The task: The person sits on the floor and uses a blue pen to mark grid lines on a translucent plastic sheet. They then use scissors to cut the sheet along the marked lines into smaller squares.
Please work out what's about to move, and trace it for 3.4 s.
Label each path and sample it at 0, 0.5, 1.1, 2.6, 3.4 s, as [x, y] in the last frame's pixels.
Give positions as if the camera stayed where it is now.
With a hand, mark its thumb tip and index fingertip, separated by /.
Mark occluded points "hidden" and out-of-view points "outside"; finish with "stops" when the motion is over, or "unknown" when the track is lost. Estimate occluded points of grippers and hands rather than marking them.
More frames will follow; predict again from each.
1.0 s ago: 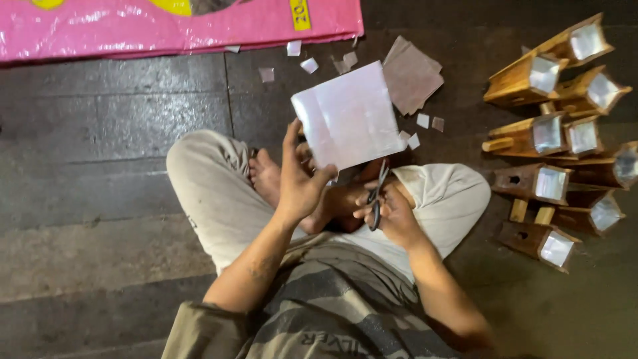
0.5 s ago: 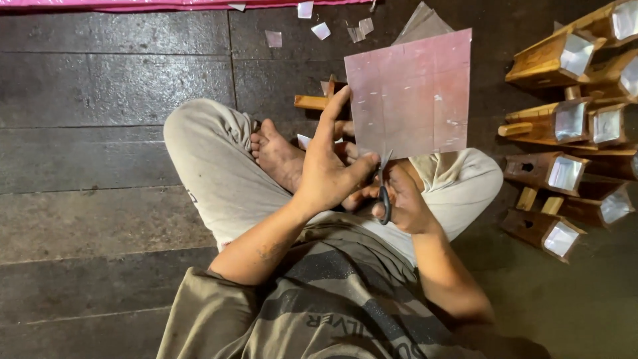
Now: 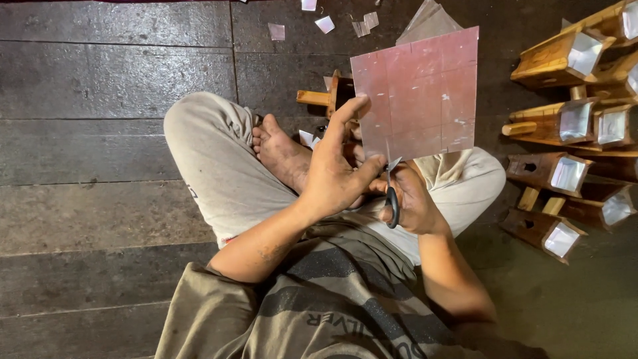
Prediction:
translucent plastic sheet with grid lines: [417, 96] [422, 92] [429, 88] [423, 95] [412, 74]
left hand: [378, 157]/[361, 97] [385, 156]/[367, 97] [385, 157]/[370, 97] [377, 157]/[369, 109] [378, 127]/[371, 100]
right hand: [378, 217]/[375, 171] [380, 212]/[383, 173] [371, 210]/[383, 180] [362, 201]/[371, 182] [354, 215]/[359, 187]

